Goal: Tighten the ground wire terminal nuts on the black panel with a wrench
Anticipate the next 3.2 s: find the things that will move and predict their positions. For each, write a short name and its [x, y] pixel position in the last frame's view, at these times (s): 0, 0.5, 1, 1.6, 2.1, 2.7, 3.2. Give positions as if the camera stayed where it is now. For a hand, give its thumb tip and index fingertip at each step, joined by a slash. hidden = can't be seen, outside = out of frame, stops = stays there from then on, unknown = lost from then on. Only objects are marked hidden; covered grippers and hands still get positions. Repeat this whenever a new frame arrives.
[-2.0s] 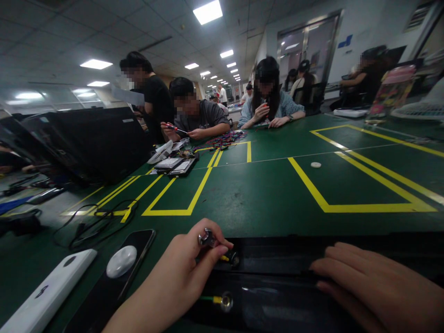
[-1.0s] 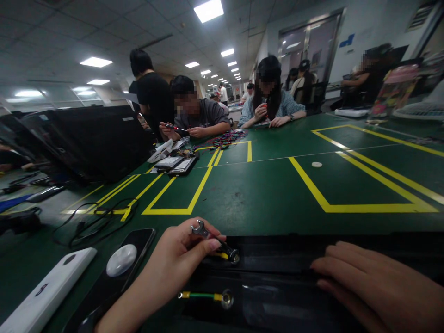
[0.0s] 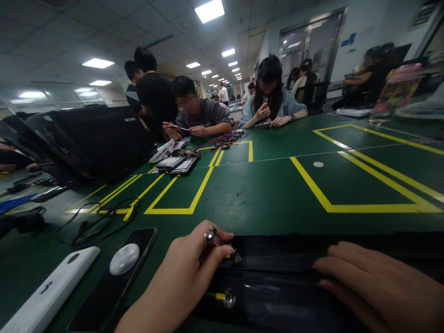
right hand: [328, 285]/[310, 273] [325, 282]/[309, 272] [327, 284]/[311, 272] [325, 283]/[307, 271] [325, 284]/[309, 273] [319, 300]/[305, 264] [325, 283]/[309, 273]

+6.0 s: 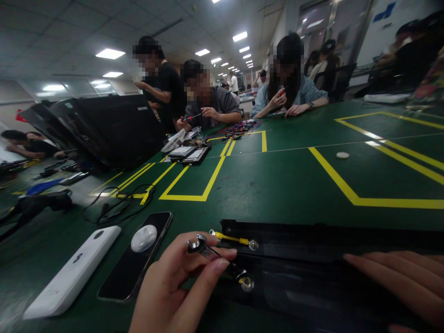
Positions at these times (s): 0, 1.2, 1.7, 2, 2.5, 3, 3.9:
small silver wrench: [219, 260] [220, 262] [226, 271] [226, 272] [226, 277] [224, 272] [221, 277]
left hand: [221, 253]/[218, 243] [234, 260]/[235, 271] [236, 269]/[238, 282] [236, 273]/[239, 281] [240, 278]/[240, 283] [228, 269]/[236, 281] [230, 275]/[235, 280]

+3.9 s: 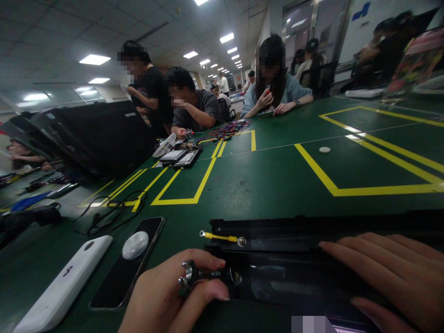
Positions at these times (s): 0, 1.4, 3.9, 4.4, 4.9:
small silver wrench: [210, 275] [205, 261] hidden hidden [206, 275]
left hand: [218, 272]/[222, 276] [214, 255]/[217, 264] unknown

